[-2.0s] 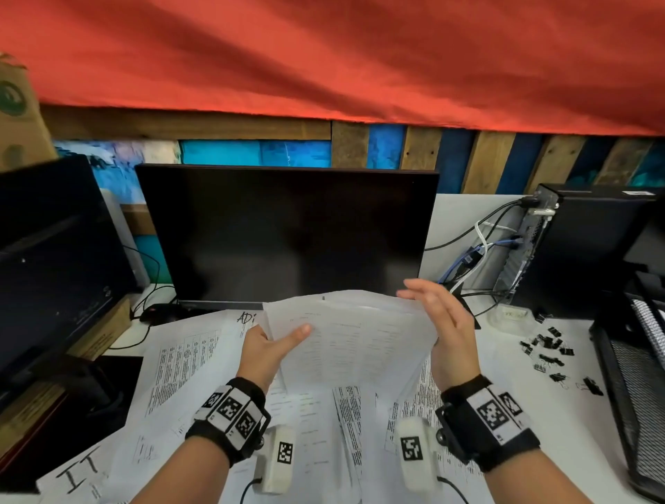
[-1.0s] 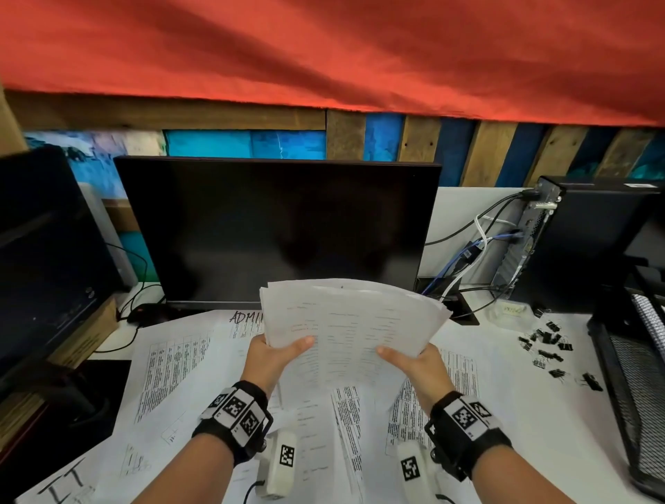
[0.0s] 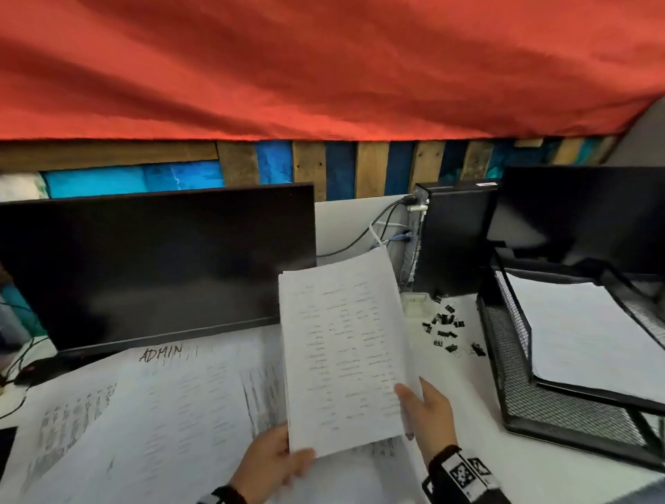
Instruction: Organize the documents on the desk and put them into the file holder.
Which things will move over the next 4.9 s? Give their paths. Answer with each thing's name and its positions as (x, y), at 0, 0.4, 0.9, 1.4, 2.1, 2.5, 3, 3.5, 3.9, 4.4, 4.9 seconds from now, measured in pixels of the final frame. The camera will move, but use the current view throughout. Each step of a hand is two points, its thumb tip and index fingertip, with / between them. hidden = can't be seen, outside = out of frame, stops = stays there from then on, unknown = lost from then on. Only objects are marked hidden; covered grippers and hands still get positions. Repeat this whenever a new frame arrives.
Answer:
paper stack with sheets marked IT: (187, 421) (187, 421) (187, 421) (187, 421) (187, 421) (194, 450) (241, 402) (240, 414) (209, 444) (238, 412) (282, 395)

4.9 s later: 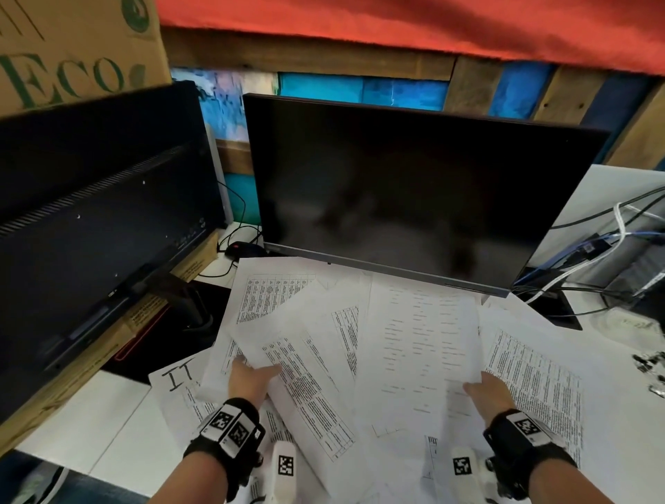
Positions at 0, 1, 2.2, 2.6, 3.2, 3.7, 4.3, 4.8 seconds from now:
paper stack with sheets marked IT: (419, 353) (374, 355) (365, 351) (363, 354) (368, 357) (319, 343) (343, 393) (348, 308)
left hand: (279, 371)/(254, 362) (235, 372)/(211, 361) (232, 420)/(214, 411) (224, 397)/(216, 396) (140, 287)/(147, 290) (238, 326)/(229, 324) (302, 371)/(289, 379) (305, 325)/(299, 309)
right hand: (470, 389)/(467, 384) (419, 385)/(412, 373) (409, 390)/(404, 380) (410, 389)/(406, 381) (420, 388)/(412, 376) (430, 391)/(416, 380) (386, 432)/(393, 398) (416, 367)/(416, 348)

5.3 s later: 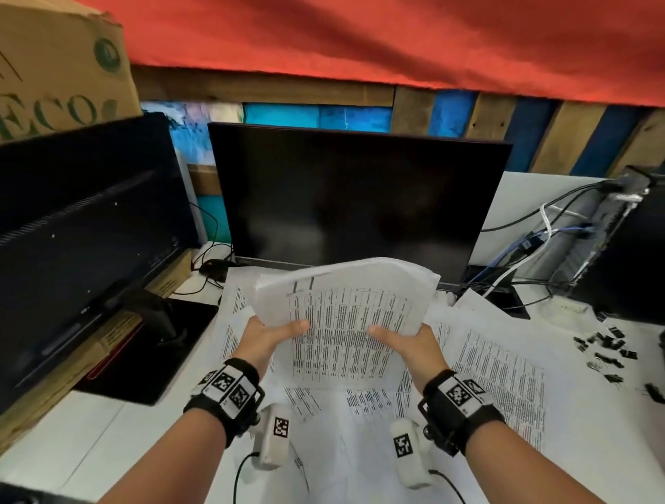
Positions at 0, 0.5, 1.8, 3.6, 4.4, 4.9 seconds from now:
paper stack with sheets marked IT: (343, 324) (342, 324) hidden outside stops
stack of printed table sheets: (504, 385) (504, 385) (504, 385) hidden (475, 398) (448, 393)
right hand: (366, 330)/(377, 311) (392, 273)/(388, 266) unknown

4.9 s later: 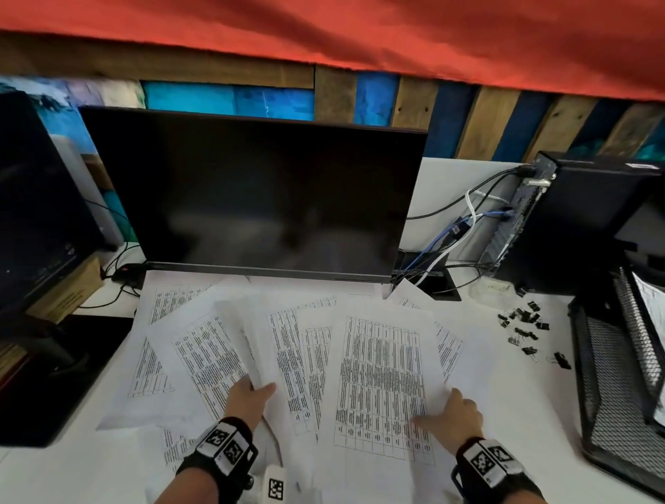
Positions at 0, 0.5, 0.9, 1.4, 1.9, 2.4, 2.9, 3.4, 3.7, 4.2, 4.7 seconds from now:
stack of printed table sheets: (379, 387) (359, 387) (357, 389) (357, 390) (376, 380) (530, 260) (445, 322) (391, 380) (385, 380) (399, 279) (388, 311)
left hand: (273, 387)/(269, 382) (328, 401)/(312, 396) (319, 406)/(303, 400) (318, 404)/(301, 399) (304, 403)/(288, 398) (310, 400)/(296, 395) (320, 387)/(296, 389) (352, 382)/(316, 378) (359, 394)/(348, 387) (351, 307)/(333, 284) (366, 308)/(330, 276)
right hand: (412, 415)/(453, 390) (396, 420)/(414, 391) (445, 400)/(485, 396) (452, 388)/(464, 389) (523, 369)/(521, 374) (611, 275)/(605, 261) (516, 330)/(507, 317) (461, 409)/(459, 388) (425, 402)/(450, 389) (452, 316)/(470, 313) (437, 308)/(446, 291)

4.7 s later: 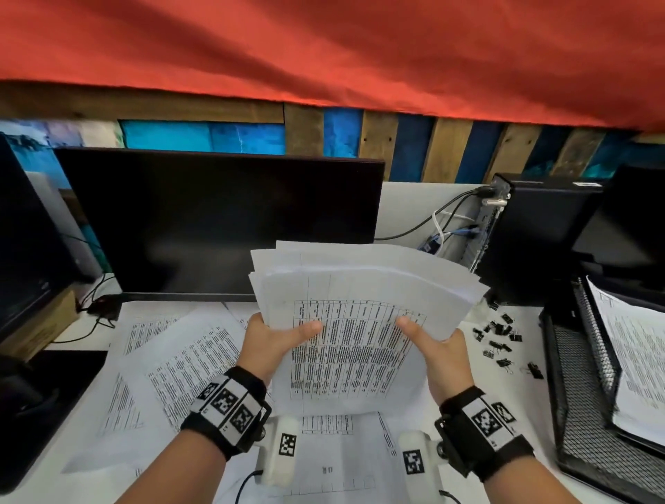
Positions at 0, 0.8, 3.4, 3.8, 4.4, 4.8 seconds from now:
stack of printed table sheets: (355, 330) (359, 342) (601, 429) stops
stack of printed table sheets marked HR: (187, 369) (187, 369) (187, 369) (187, 369) (187, 369) (270, 414)
left hand: (327, 328)/(299, 299) (325, 339)/(314, 323) unknown
right hand: (399, 325)/(405, 309) (392, 346)/(403, 317) outside outside (366, 441)/(376, 429) (348, 428)/(362, 422)

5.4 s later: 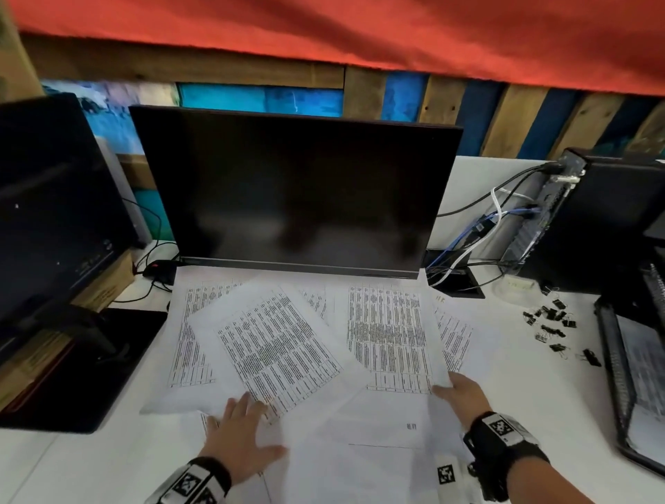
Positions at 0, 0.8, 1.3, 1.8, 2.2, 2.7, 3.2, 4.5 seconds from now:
stack of printed table sheets marked HR: (379, 358) (389, 356) (366, 356) (340, 351) (385, 352) (375, 360) (344, 359) (353, 282)
left hand: (288, 447)/(264, 397) (272, 384)/(258, 342) (276, 386)/(253, 351) (270, 401)/(261, 353) (256, 416)/(239, 356) (278, 367)/(275, 349) (368, 414)/(369, 390) (303, 309)/(283, 273)
right hand: (437, 392)/(433, 387) (447, 386)/(443, 381) (408, 391)/(407, 381) (370, 377)/(372, 371) (421, 375)/(422, 370) (415, 391)/(414, 385) (387, 377)/(389, 376) (389, 309)/(404, 298)

